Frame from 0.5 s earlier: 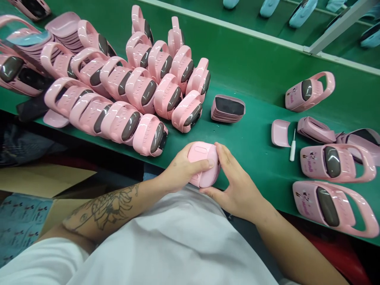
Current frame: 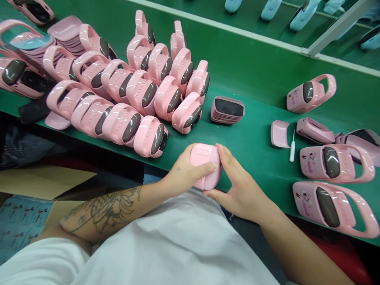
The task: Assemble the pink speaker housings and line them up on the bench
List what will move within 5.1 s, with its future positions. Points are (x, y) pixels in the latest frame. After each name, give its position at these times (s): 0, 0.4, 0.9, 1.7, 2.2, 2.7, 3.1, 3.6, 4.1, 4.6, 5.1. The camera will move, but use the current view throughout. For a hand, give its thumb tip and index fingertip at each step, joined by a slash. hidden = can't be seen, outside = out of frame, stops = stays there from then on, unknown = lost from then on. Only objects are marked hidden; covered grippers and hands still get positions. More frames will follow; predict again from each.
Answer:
pink speaker housing with printed front cover: (205, 166) (201, 171) (199, 161) (217, 144) (217, 149) (219, 148) (220, 154) (226, 152) (228, 159) (220, 158) (220, 159)
left hand: (219, 162)/(208, 149) (217, 172)/(203, 148) (215, 171)/(202, 140) (222, 155)/(212, 129) (221, 165)/(219, 136) (215, 162)/(213, 130) (213, 170)/(218, 134) (224, 143)/(225, 131) (231, 154)/(235, 139) (212, 171)/(221, 138) (216, 171)/(223, 141)
right hand: (204, 192)/(219, 145) (197, 191)/(217, 153) (200, 181)/(210, 150) (219, 159)/(231, 134) (219, 161)/(228, 145) (219, 164)/(231, 149) (215, 169)/(236, 161) (217, 166)/(238, 165) (215, 169)/(238, 177) (213, 168)/(235, 170) (211, 168)/(234, 172)

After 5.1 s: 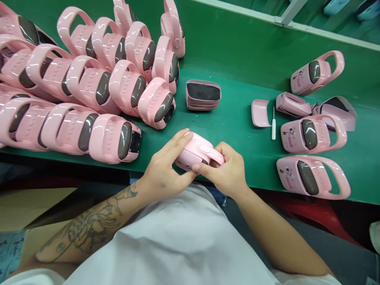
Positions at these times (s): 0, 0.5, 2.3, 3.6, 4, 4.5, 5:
pink speaker housing with printed front cover: (198, 154) (196, 156) (185, 152) (200, 149) (194, 151) (182, 156) (182, 156)
left hand: (196, 167)/(197, 134) (179, 142)/(192, 128) (154, 128)/(178, 139) (202, 178)/(187, 131) (195, 177)/(179, 133) (188, 174)/(176, 139) (188, 172)/(172, 139)
right hand: (190, 166)/(216, 164) (188, 168)/(214, 168) (194, 175)/(200, 141) (234, 132)/(209, 137) (226, 134)/(203, 138) (195, 162)/(197, 134) (189, 167)/(197, 154)

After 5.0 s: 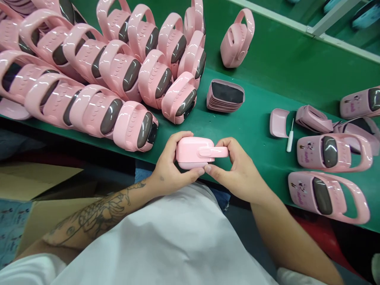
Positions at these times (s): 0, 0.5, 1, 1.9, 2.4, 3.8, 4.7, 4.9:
pink speaker housing with printed front cover: (199, 153) (203, 157) (203, 152) (195, 143) (193, 143) (199, 139) stops
left hand: (203, 170)/(192, 134) (210, 187)/(196, 130) (215, 181)/(197, 126) (194, 161)/(184, 125) (190, 159)/(182, 124) (203, 161)/(186, 113) (208, 160)/(186, 114) (208, 160)/(188, 115)
right hand: (205, 165)/(215, 153) (209, 171)/(207, 134) (210, 162)/(199, 135) (203, 160)/(204, 134) (199, 158)/(201, 132) (196, 155)/(213, 122) (198, 150)/(213, 128) (197, 152)/(212, 132)

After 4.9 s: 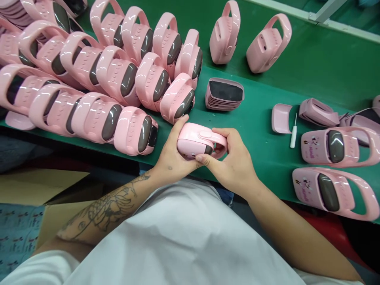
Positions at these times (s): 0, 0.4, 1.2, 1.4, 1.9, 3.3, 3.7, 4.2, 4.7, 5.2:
pink speaker housing with printed front cover: (200, 142) (201, 146) (201, 151) (200, 153) (200, 158) (203, 165) (195, 162) (195, 154) (192, 148) (200, 140)
left hand: (209, 161)/(187, 117) (209, 159)/(189, 124) (204, 167)/(194, 131) (205, 165)/(195, 134) (200, 178)/(195, 133) (216, 189)/(202, 152) (214, 186)/(194, 143) (201, 174)/(186, 136) (198, 167)/(185, 131) (171, 138)/(189, 133)
right hand: (197, 155)/(211, 134) (202, 158)/(212, 136) (199, 167)/(214, 150) (196, 165)/(214, 152) (200, 173)/(214, 159) unknown

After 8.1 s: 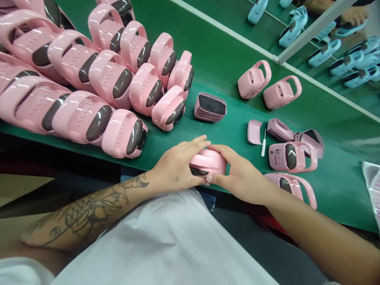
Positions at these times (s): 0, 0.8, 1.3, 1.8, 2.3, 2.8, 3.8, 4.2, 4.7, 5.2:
pink speaker housing with printed front cover: (208, 163) (212, 161) (203, 160) (206, 162) (206, 161) (206, 161) (215, 167) (223, 166) (222, 157) (224, 163)
left hand: (209, 177)/(210, 142) (218, 173)/(216, 150) (203, 175)/(203, 143) (207, 175)/(210, 148) (208, 177)/(209, 148) (210, 177)/(209, 148) (214, 184)/(217, 155) (218, 173)/(221, 161) (218, 173)/(219, 147) (214, 173)/(216, 148)
right hand: (206, 175)/(205, 148) (212, 174)/(208, 149) (205, 171)/(211, 144) (206, 172)/(213, 146) (206, 172)/(213, 145) (207, 171)/(213, 146) (212, 180)/(211, 152) (219, 179)/(218, 150) (230, 158)/(218, 137) (256, 165)/(229, 149)

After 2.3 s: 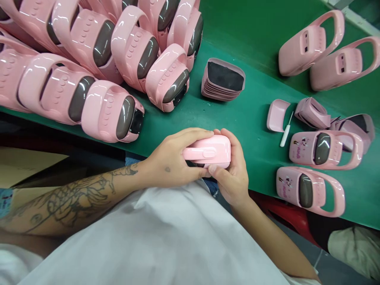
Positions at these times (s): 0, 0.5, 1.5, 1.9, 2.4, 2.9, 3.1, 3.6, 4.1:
pink speaker housing with printed front cover: (209, 151) (208, 151) (219, 159) (229, 158) (229, 148) (231, 154) (237, 144) (236, 143) (229, 132)
left hand: (210, 170)/(214, 135) (212, 170)/(214, 135) (216, 177)/(223, 144) (223, 166)/(228, 151) (223, 165)/(227, 135) (217, 165)/(223, 135) (223, 128)/(229, 126) (229, 110)/(225, 127) (222, 123)/(222, 111)
right hand: (208, 165)/(219, 132) (209, 164)/(219, 132) (215, 174)/(216, 140) (223, 172)/(225, 138) (241, 151)/(227, 122) (275, 161)/(240, 137) (280, 151)/(241, 131) (284, 142)/(243, 129) outside

